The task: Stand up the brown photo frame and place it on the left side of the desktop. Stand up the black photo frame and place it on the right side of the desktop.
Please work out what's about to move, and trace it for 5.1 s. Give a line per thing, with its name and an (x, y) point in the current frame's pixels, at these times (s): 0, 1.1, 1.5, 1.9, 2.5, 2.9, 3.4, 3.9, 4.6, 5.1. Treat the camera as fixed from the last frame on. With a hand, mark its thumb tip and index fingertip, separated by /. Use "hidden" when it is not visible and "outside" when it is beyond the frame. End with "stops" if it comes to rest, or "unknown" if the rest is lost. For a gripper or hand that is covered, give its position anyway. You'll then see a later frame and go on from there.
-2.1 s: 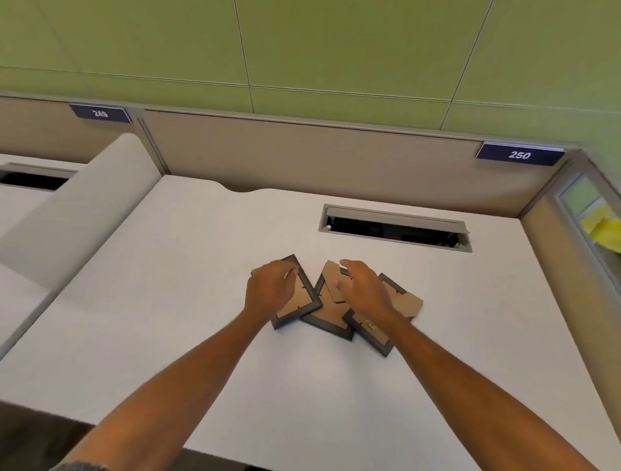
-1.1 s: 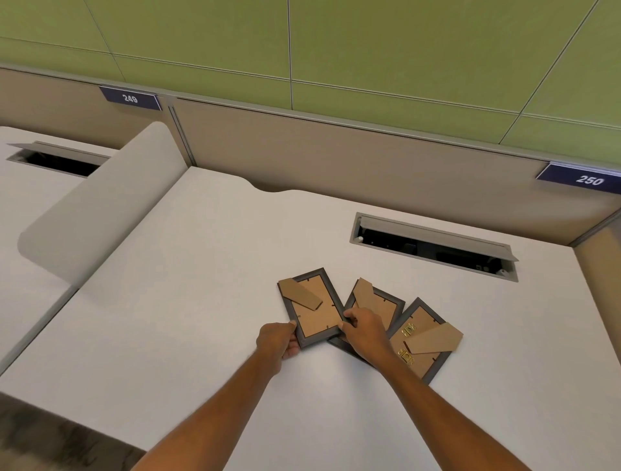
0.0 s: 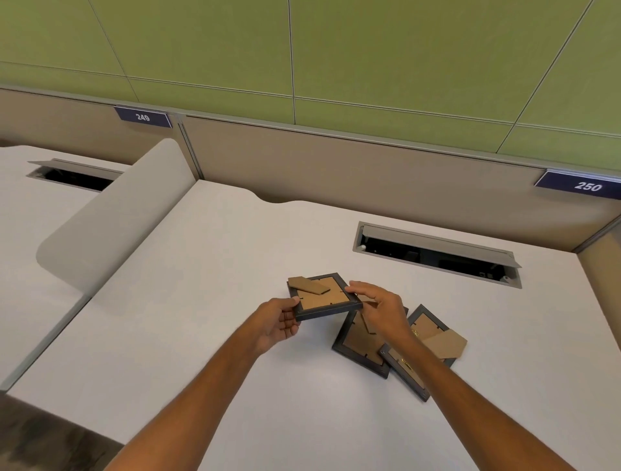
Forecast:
brown photo frame with donut picture: (323, 296) (315, 292) (296, 282) (285, 269) (280, 271) stops
left hand: (298, 303)/(302, 310) (280, 274)/(294, 284) (263, 263)/(275, 274) (253, 252)/(265, 262) (251, 262)/(261, 266) (251, 264)/(261, 269) (234, 279)/(242, 288) (289, 313)/(300, 326) (374, 346)/(381, 352) (379, 346)/(387, 354)
right hand: (362, 305)/(350, 288) (343, 269)/(338, 265) (327, 246)/(316, 264) (315, 235)/(296, 254) (310, 238)/(291, 255) (311, 244)/(291, 260) (329, 251)/(311, 269) (405, 280)/(385, 292) (440, 361)/(439, 358) (438, 367)/(439, 361)

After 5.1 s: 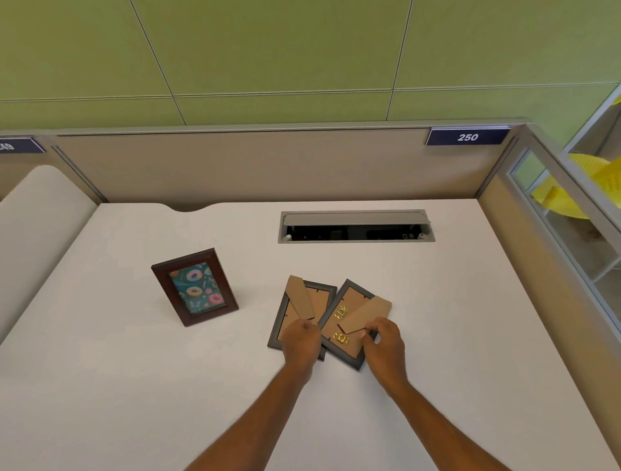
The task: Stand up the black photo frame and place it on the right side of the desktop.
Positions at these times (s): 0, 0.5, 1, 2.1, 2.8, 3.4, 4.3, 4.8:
black photo frame with flower picture: (352, 323) (353, 322) (354, 309) (356, 279) (352, 277) (364, 284) (366, 275) (368, 274)
left hand: (309, 332)/(318, 337) (315, 326)/(320, 325) (317, 307)/(320, 308) (325, 274)/(332, 269) (323, 281)/(326, 272) (336, 289)/(344, 278) (331, 282)/(345, 266) (307, 285)/(313, 273)
right hand: (366, 335)/(365, 330) (368, 334)/(367, 326) (380, 343)/(377, 315) (385, 275)/(381, 267) (380, 267)/(375, 265) (398, 243)/(374, 259) (389, 242)/(374, 252) (403, 258)/(401, 261)

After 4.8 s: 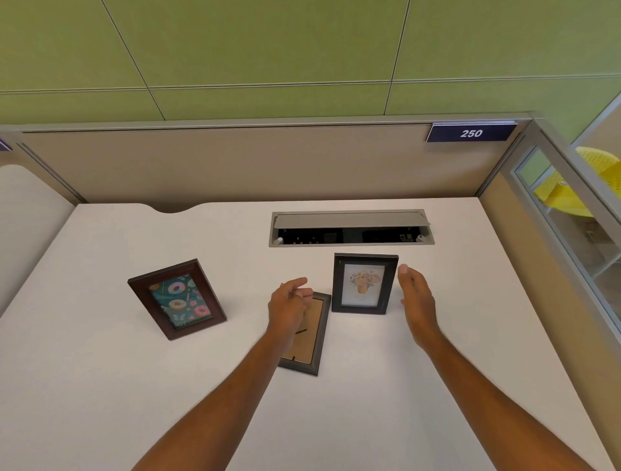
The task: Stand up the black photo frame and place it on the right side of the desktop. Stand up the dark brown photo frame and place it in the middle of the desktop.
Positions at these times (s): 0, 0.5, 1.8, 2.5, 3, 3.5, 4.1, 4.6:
dark brown photo frame with birthday picture: (300, 330) (300, 330) (291, 338) (288, 330) (283, 312) (275, 304) (275, 297) (274, 293)
left hand: (299, 296)/(305, 283) (267, 329)/(266, 319) (247, 360)/(262, 343) (251, 346)/(259, 328) (243, 324)/(253, 312) (239, 304)/(247, 294) (242, 298)/(251, 289) (243, 292)/(251, 284)
right hand: (402, 269)/(399, 270) (342, 339)/(349, 332) (315, 339)/(317, 339) (318, 328)/(317, 319) (320, 291)/(310, 304) (313, 272)/(303, 289) (311, 262)/(291, 280) (312, 259)/(289, 272)

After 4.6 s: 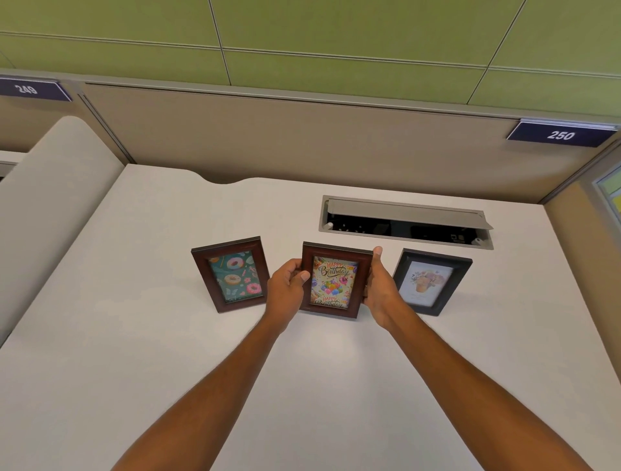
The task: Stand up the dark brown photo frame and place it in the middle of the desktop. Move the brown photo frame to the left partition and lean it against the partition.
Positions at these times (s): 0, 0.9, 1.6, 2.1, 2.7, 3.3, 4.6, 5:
brown photo frame with donut picture: (234, 275) (234, 275) (234, 275) (234, 275) (234, 275) (235, 276) (136, 189) (116, 162)
dark brown photo frame with birthday picture: (333, 281) (333, 265) (331, 270) stops
left hand: (300, 276)/(308, 269) (302, 262)/(311, 255) (298, 277)/(305, 274) (288, 297)/(290, 289) (266, 313)/(270, 306) (188, 275)/(202, 289) (72, 161)/(105, 163) (56, 143)/(87, 139)
right hand: (376, 251)/(348, 262) (378, 243)/(356, 248) (373, 252)/(344, 259) (370, 286)/(361, 287) (337, 294)/(326, 299) (252, 257)/(268, 261) (141, 148)/(139, 169) (122, 120)/(119, 144)

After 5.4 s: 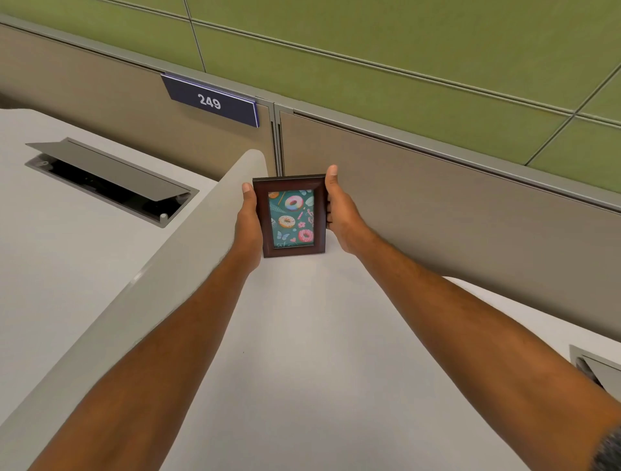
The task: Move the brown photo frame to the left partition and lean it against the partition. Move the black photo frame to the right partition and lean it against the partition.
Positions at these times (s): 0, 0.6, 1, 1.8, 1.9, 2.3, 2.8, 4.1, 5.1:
left hand: (244, 188)/(281, 193) (246, 212)/(271, 219) (246, 257)/(265, 267) outside outside outside outside outside outside
right hand: (329, 170)/(305, 195) (331, 179)/(314, 199) (372, 216)/(356, 237) outside outside unknown

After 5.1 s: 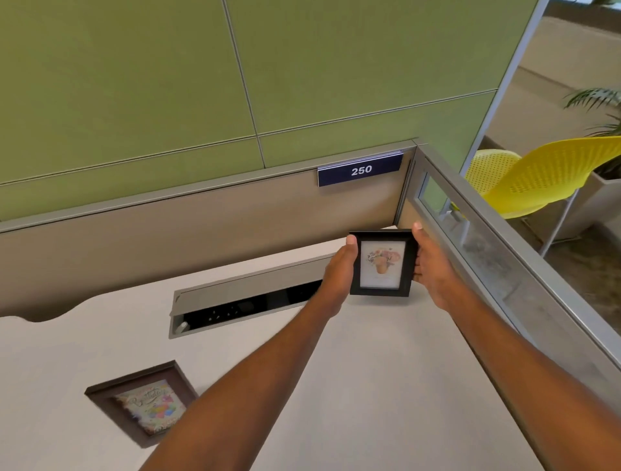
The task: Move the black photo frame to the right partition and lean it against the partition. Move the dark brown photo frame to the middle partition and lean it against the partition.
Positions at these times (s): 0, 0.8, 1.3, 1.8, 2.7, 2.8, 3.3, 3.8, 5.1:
black photo frame with flower picture: (382, 263) (388, 233) stops
dark brown photo frame with birthday picture: (150, 405) (150, 405) (150, 405) (150, 405) (150, 405) (150, 405) (155, 405) (157, 402) (114, 292)
left hand: (352, 235)/(369, 246) (362, 201)/(380, 214) (363, 204)/(378, 215) (350, 229)/(349, 227) (167, 437)/(197, 434) (119, 452)/(155, 448) (58, 402)/(110, 409) (77, 385)/(123, 388) (56, 271)/(82, 277)
right hand: (413, 222)/(394, 238) (417, 198)/(401, 212) (416, 200)/(401, 215) (408, 246)/(412, 250) (219, 369)/(230, 367) (202, 372)/(217, 369) (161, 365)/(173, 368) (162, 357)/(162, 367) (103, 246)/(109, 267)

